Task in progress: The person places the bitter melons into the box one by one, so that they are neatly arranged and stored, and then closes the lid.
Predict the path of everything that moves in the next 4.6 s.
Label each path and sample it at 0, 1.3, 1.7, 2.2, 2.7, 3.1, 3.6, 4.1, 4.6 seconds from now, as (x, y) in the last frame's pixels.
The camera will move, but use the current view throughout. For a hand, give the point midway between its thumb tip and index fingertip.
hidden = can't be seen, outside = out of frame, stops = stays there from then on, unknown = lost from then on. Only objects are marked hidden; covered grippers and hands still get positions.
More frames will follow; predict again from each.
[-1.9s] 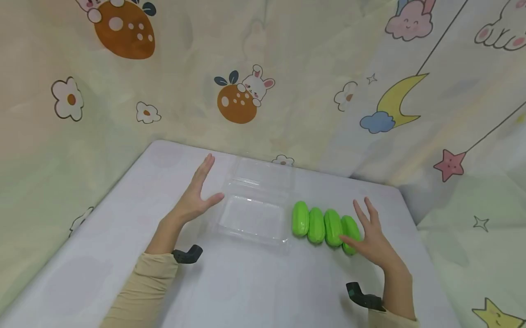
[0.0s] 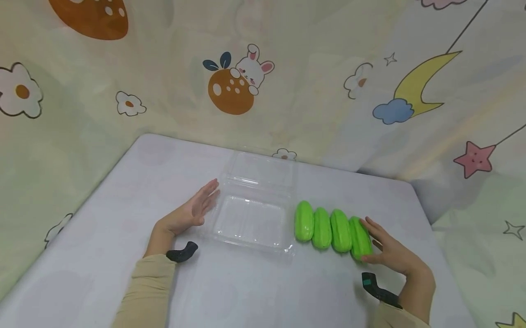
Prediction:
green toy bitter melon: (360, 239) hidden (362, 237) (362, 236) (361, 231) (360, 228) (354, 225) (341, 220) (301, 214)

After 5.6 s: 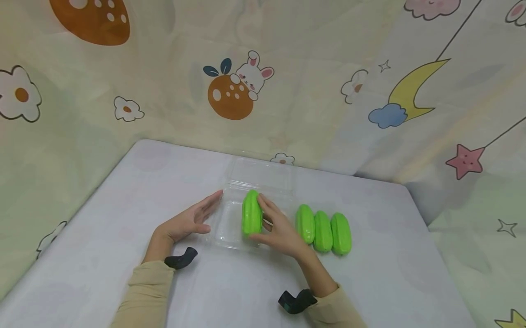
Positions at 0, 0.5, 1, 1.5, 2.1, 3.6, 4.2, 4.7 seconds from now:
green toy bitter melon: (252, 214) (244, 213) (236, 213) (233, 214) (232, 216) stops
right hand: (254, 216) (244, 213) (236, 214) (234, 214) (233, 217) stops

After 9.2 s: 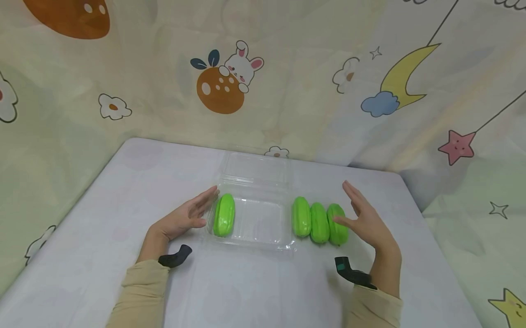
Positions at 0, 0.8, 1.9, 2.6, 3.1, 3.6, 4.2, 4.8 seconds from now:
right hand: (340, 201) (344, 217) (345, 226) stops

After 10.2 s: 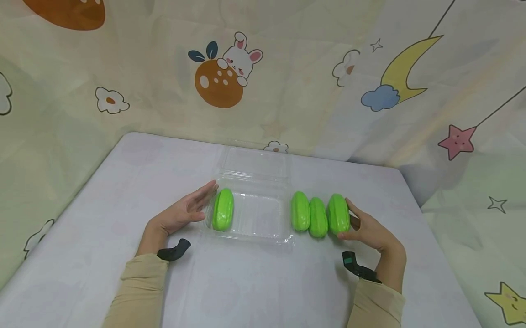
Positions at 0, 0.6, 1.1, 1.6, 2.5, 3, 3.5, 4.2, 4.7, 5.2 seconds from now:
green toy bitter melon: (339, 214) (338, 212) (338, 210) (337, 209) (333, 207) (332, 207) (329, 206) (326, 205) (322, 205) (315, 204)

